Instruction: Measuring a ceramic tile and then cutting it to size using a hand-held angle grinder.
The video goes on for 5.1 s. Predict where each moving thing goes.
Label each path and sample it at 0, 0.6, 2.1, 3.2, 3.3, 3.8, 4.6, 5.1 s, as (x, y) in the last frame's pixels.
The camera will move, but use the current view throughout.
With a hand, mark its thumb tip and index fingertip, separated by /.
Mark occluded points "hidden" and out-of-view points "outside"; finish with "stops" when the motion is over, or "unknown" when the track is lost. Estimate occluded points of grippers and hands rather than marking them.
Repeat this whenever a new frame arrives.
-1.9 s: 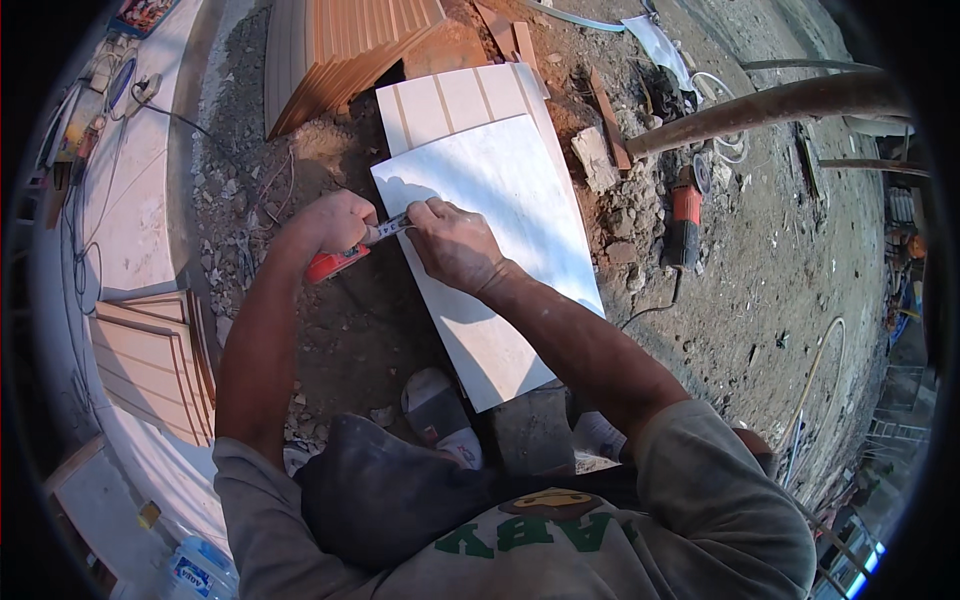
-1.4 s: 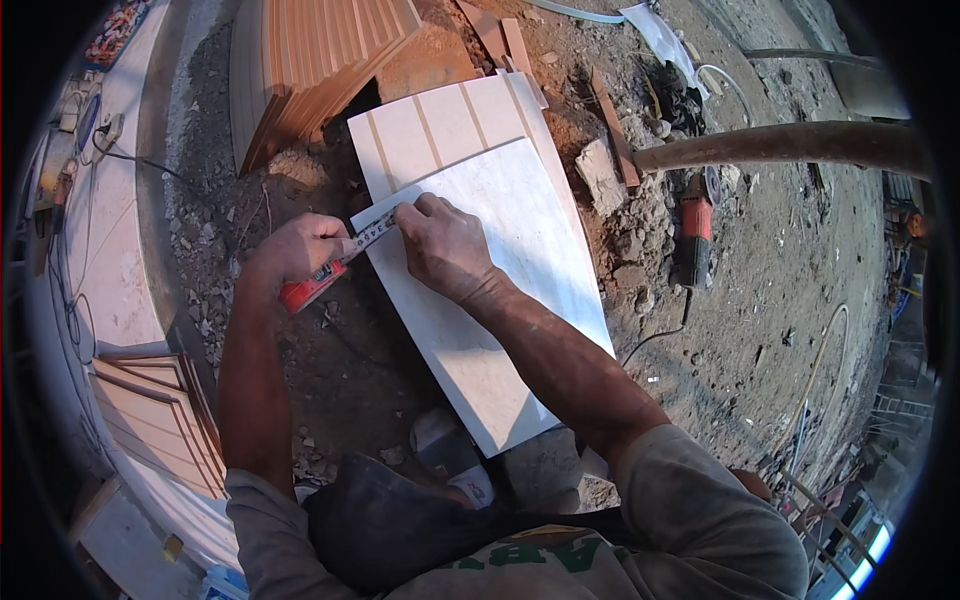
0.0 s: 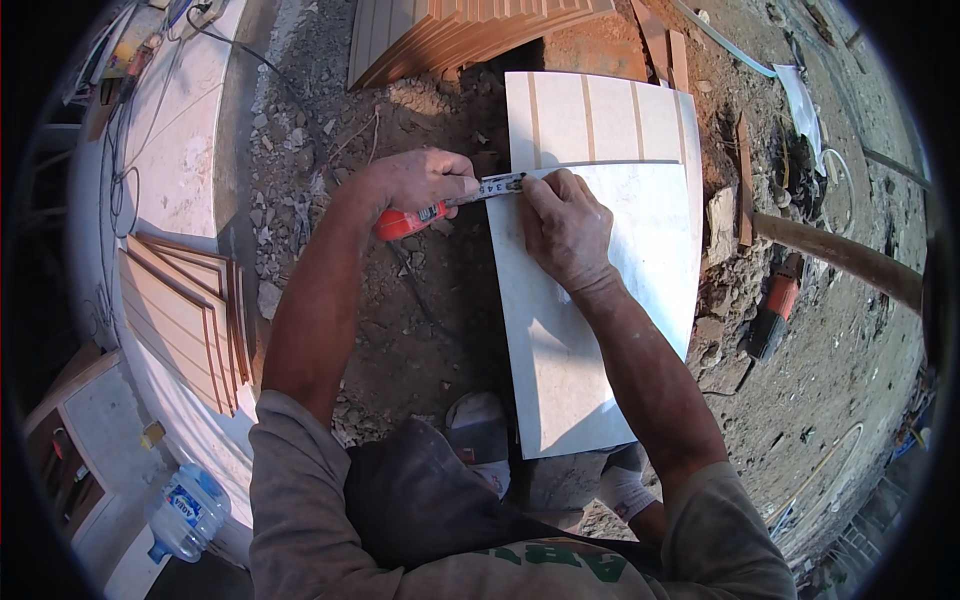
red tape measure: (408, 220) (408, 221) (415, 217) (406, 289) (413, 344) (462, 464) stops
left hand: (469, 193)/(462, 203) (472, 188)/(464, 194) (474, 182)/(470, 187) (469, 234)/(467, 237) (475, 301)/(472, 301) (510, 434)/(508, 432) stops
right hand: (530, 198)/(529, 186) (526, 197)/(530, 190) (529, 176)/(531, 175) (537, 247)/(545, 247) (533, 310)/(540, 306) (553, 450)/(557, 444) unknown

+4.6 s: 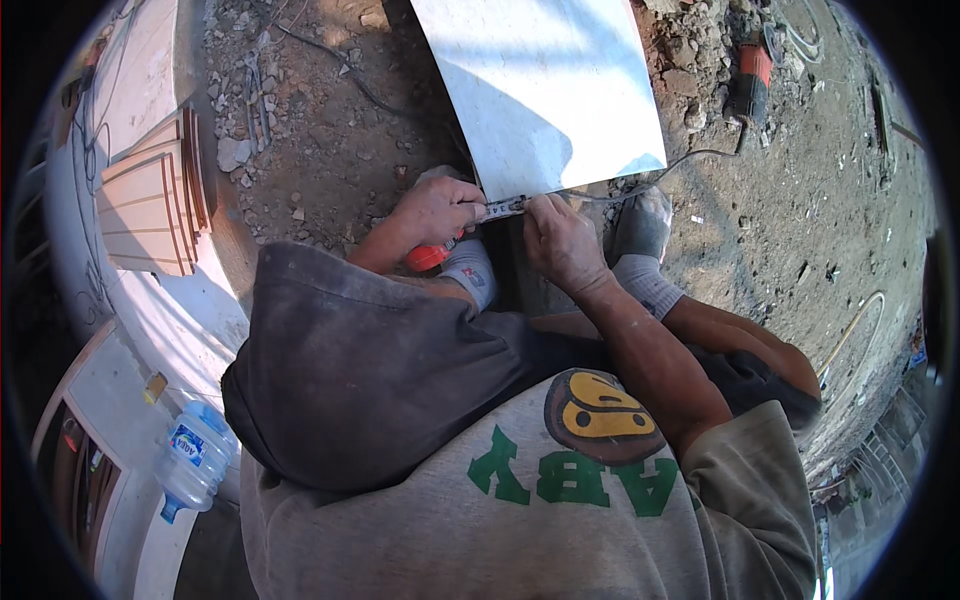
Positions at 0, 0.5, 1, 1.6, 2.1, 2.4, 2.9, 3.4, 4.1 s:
red tape measure: (429, 255) (426, 254) (425, 255) (428, 249) (430, 249) (427, 249) (433, 257) (429, 249) (394, 186)
left hand: (479, 211)/(486, 211) (478, 211)/(480, 214) (477, 211)/(482, 212) (475, 205)/(479, 207) (478, 206)/(478, 212) (477, 203)/(475, 208) (483, 213)/(483, 218) (476, 202)/(477, 207) (435, 107)/(445, 119)

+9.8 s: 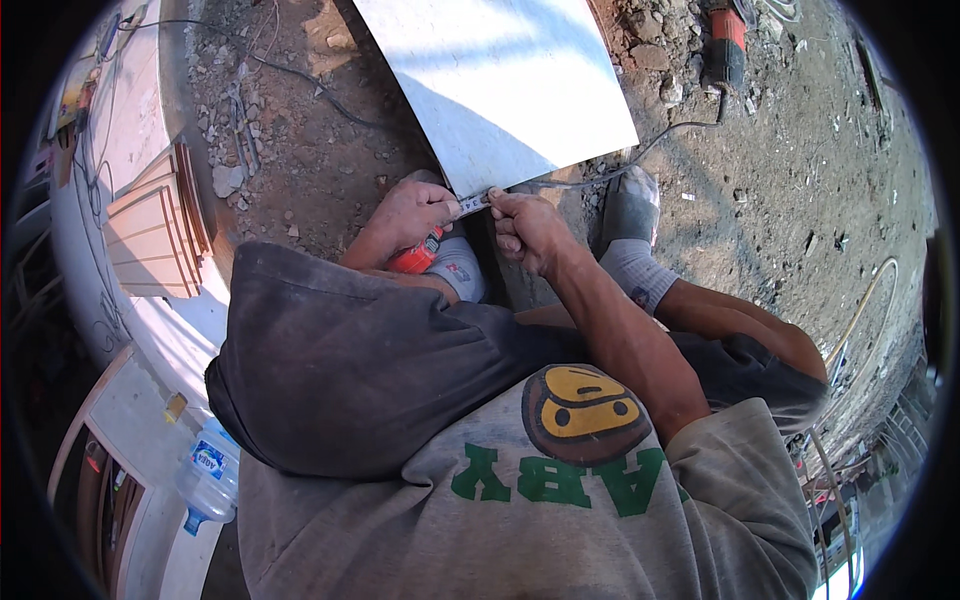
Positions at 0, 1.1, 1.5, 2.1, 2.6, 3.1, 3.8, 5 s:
red tape measure: (415, 258) (409, 259) (376, 243) (239, 171) (449, 172) (602, 146) (840, 165) (816, 152)
left hand: (455, 208)/(458, 215) (451, 210)/(452, 217) (400, 187)/(408, 196) outside (431, 68)/(437, 65) (407, 16)/(399, 25) (491, 6)/(502, 26) (609, 65)/(601, 75)
right hand: (491, 190)/(499, 213) (488, 191)/(495, 216) (450, 215)/(462, 248) (428, 241)/(485, 143) (408, 248)/(467, 167) (581, 142)/(595, 126) (812, 207)/(851, 165) (789, 197)/(812, 149)

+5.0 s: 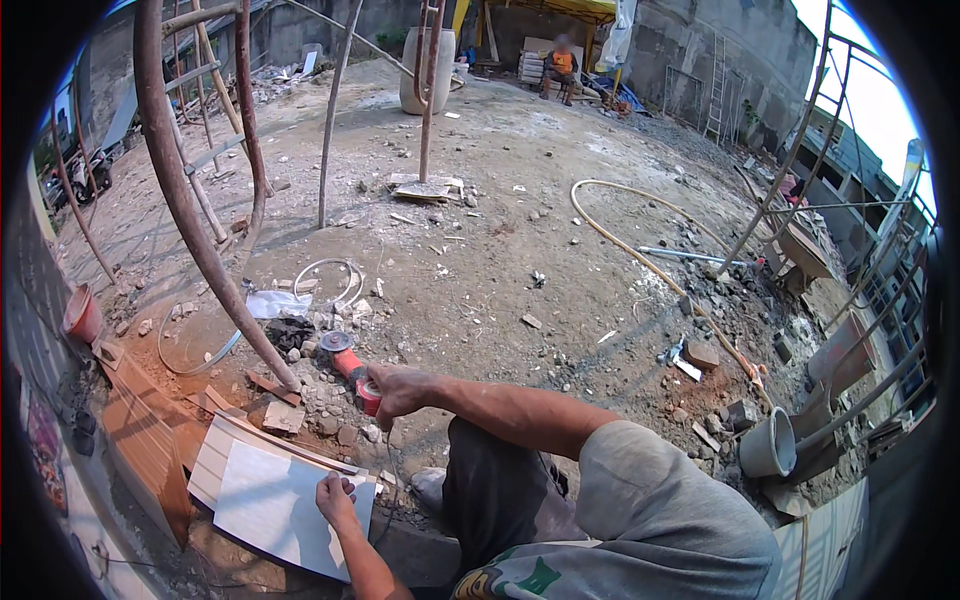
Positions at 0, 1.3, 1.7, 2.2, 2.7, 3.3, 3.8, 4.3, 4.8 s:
red tape measure: (367, 396) (371, 404) (373, 403) (376, 403) (380, 402) (383, 401) (382, 401) (369, 435) (369, 468)
left hand: (329, 474)/(336, 479) (334, 475)/(339, 479) (336, 476)/(340, 479) (334, 479)/(338, 482) (333, 478)/(337, 481) (333, 478)/(337, 481) (332, 479)/(336, 483) (337, 462)/(358, 451) (321, 456)/(346, 432)
right hand: (385, 428)/(372, 391) (392, 432)/(378, 400) (393, 429)/(377, 399) (395, 430)/(380, 399) (397, 429)/(382, 398) (401, 427)/(385, 397) (399, 430)/(383, 397) (398, 452)/(365, 413) (395, 480)/(349, 447)

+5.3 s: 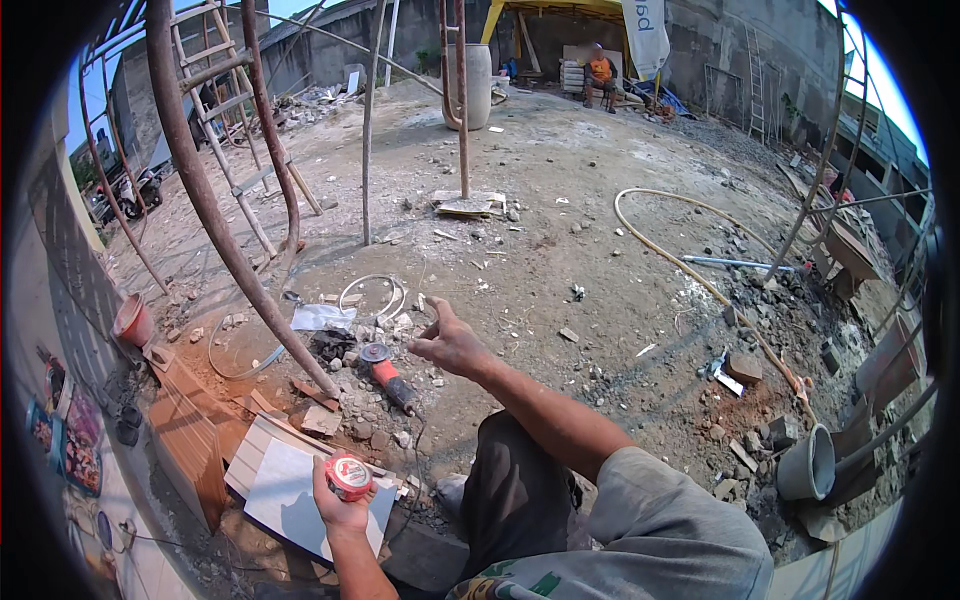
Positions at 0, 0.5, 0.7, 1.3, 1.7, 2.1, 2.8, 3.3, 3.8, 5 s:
red tape measure: (348, 478) (213, 590) outside outside outside hidden hidden hidden hidden hidden
left hand: (310, 459)/(339, 454) (195, 542)/(205, 526) outside unknown
right hand: (412, 342)/(433, 299) (385, 401)/(373, 387) (397, 423)/(386, 412) (408, 428)/(405, 413) (370, 422)/(365, 410) (350, 443)/(341, 431) (341, 451)/(338, 446) (351, 452)/(347, 446) (354, 459)/(348, 450) (358, 446)/(360, 436)

